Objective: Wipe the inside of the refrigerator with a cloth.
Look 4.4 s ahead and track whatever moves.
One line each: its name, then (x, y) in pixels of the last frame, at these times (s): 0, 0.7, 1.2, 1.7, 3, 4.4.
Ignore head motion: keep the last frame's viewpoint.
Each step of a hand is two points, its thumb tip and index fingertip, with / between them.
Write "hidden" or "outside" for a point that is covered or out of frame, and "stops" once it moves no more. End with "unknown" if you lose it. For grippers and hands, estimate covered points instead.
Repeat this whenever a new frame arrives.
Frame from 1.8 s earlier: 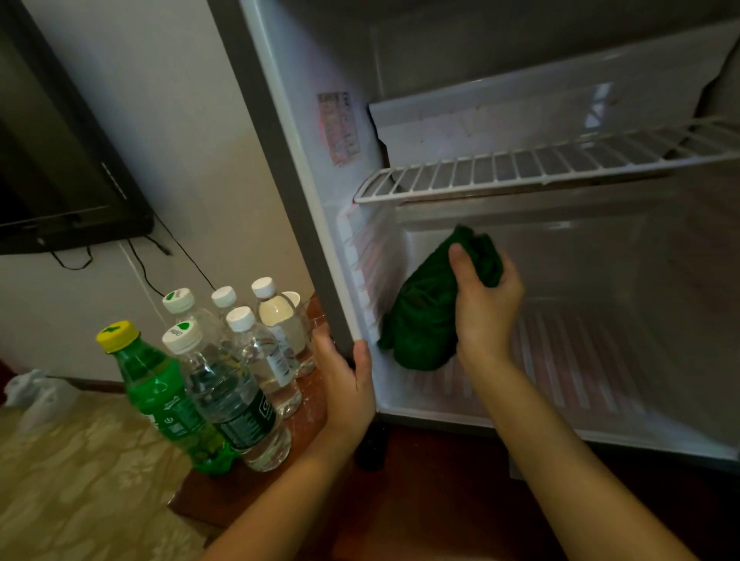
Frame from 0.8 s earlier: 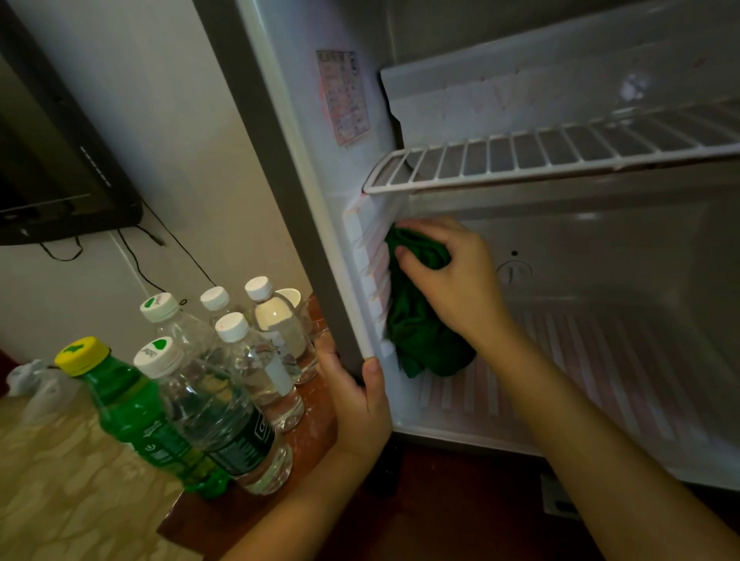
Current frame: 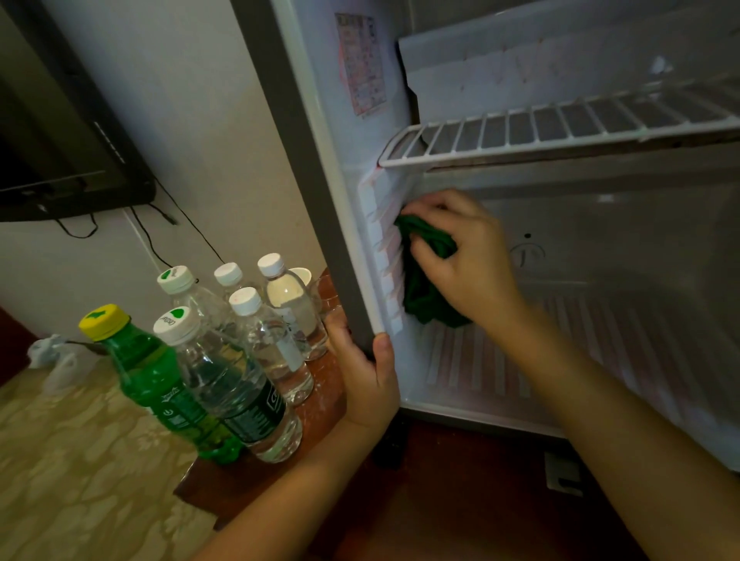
green cloth: (424, 275) (417, 287) (414, 268) (368, 243) (430, 354) (366, 220)
left hand: (379, 324)/(353, 299) (380, 328)/(354, 295) (379, 319)/(357, 287) (376, 318)/(361, 290) (383, 335)/(358, 298) (320, 243)/(334, 209)
right hand: (412, 238)/(403, 211) (406, 218)/(408, 201) (405, 190)/(404, 182) (372, 177)/(369, 138) (476, 242)/(469, 216) (350, 270)/(363, 187)

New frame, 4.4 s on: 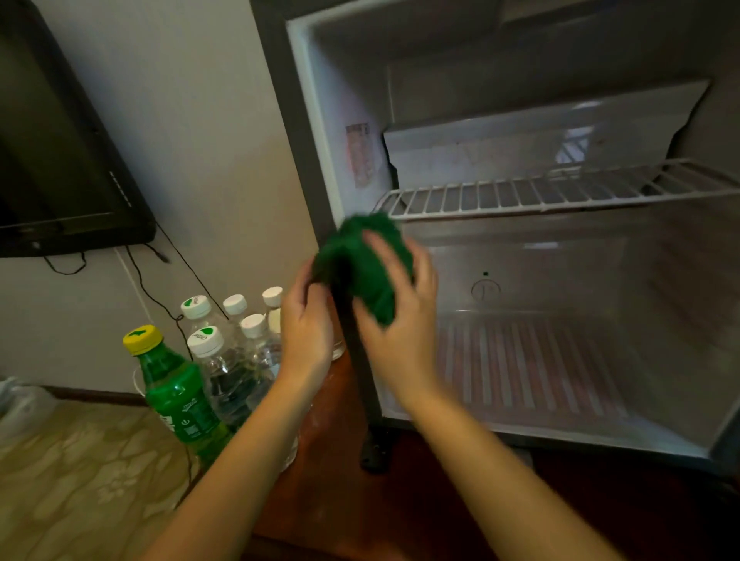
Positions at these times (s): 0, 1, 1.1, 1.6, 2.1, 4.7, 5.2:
green cloth: (362, 260) (393, 309) (381, 306) (393, 327) (436, 324) (407, 327) (342, 334)
left hand: (325, 277)/(336, 252) (345, 289)/(323, 266) (344, 292)/(322, 270) (346, 292)/(326, 267) (349, 291)/(332, 264) (346, 287)/(326, 261) unknown
right hand: (352, 295)/(361, 238) (378, 287)/(382, 262) (374, 295)/(378, 266) (391, 291)/(388, 284) (438, 286)/(429, 282) (397, 299)/(387, 288) (330, 370)/(323, 308)

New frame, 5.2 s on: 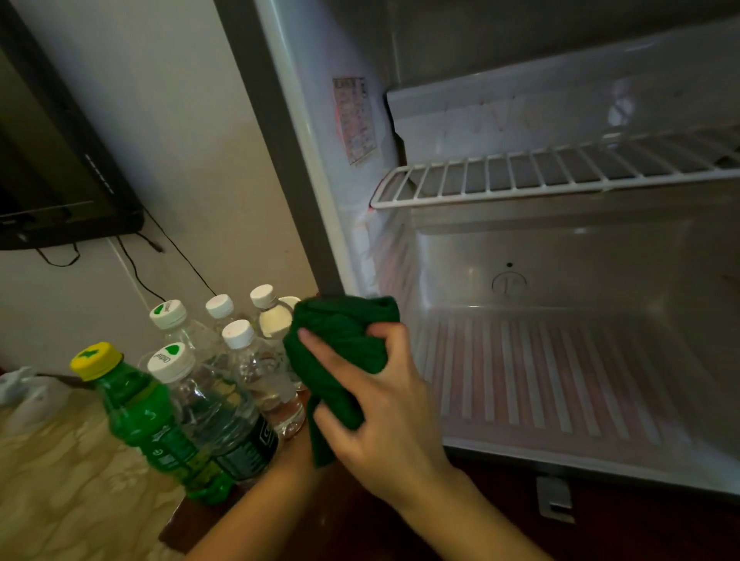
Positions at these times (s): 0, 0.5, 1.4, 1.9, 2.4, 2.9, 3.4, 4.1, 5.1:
green cloth: (339, 353) (511, 440) (521, 438) (515, 448) (702, 343) outside (705, 312) (698, 318) (736, 324)
right hand: (324, 399)/(313, 322) (485, 420)/(508, 359) (668, 463)/(664, 407) (656, 448)/(634, 417) (670, 447)/(657, 423) (661, 440)/(647, 410) (662, 441)/(645, 402) (662, 445)/(637, 407) (660, 443)/(638, 417)

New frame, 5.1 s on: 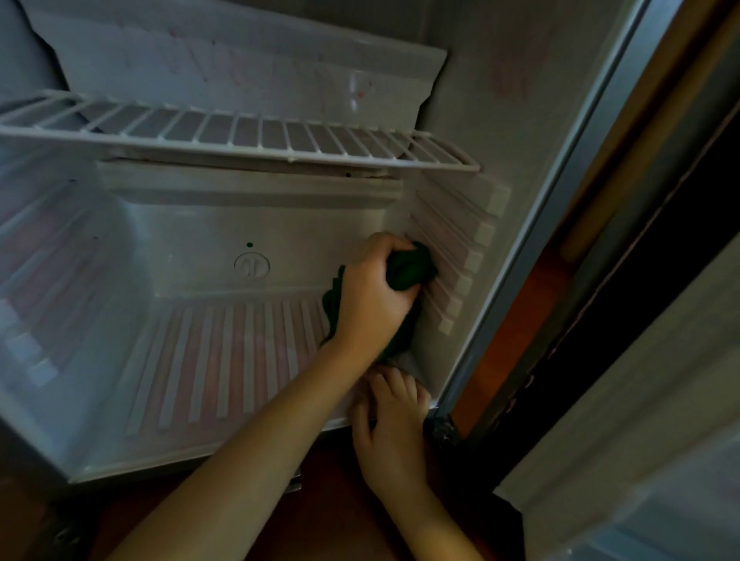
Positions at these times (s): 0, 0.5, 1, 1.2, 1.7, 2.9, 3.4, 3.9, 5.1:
green cloth: (399, 289) (379, 305) (396, 242) (395, 258) (418, 296) hidden hidden (400, 291) (383, 276)
left hand: (417, 277)/(409, 257) (381, 252)/(368, 225) (405, 217)/(410, 196) (420, 230)/(425, 208) (441, 252)/(445, 236) unknown

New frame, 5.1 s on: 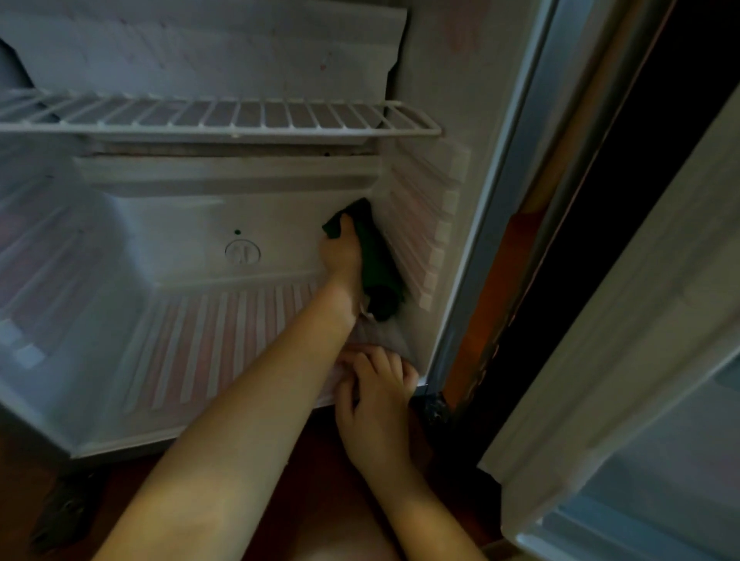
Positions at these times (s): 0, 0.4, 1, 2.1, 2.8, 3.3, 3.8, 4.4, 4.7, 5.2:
green cloth: (372, 257) (434, 261) (381, 323) (288, 385) (102, 30) (2, 35) outside outside outside outside
left hand: (354, 216)/(361, 222) (428, 183)/(433, 184) (304, 258)/(323, 265) (280, 252)/(318, 276) outside outside outside outside outside outside

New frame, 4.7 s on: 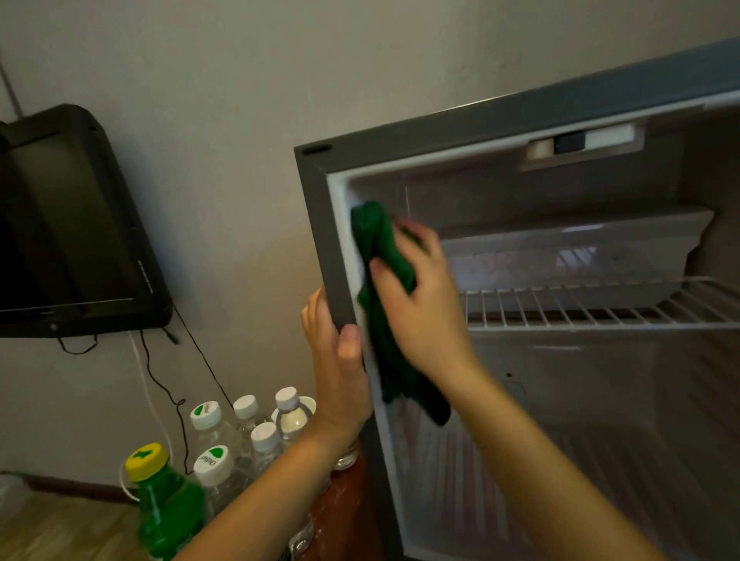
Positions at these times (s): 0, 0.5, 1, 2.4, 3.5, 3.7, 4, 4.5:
green cloth: (385, 307) (381, 295) (386, 273) (410, 264) (576, 243) (568, 242) (484, 253) (584, 242)
left hand: (357, 313)/(347, 276) (345, 317)/(341, 278) (334, 310)/(337, 280) (340, 309)/(340, 287) (368, 304)/(347, 283) (367, 303)/(348, 279) (366, 304)/(349, 278) (378, 315)/(347, 284)
right hand: (374, 261)/(368, 221) (376, 238)/(374, 210) (377, 234)/(378, 204) (405, 205)/(402, 211) (543, 273)/(548, 180) (539, 275)/(537, 202) (454, 274)/(443, 218) (551, 267)/(548, 206)

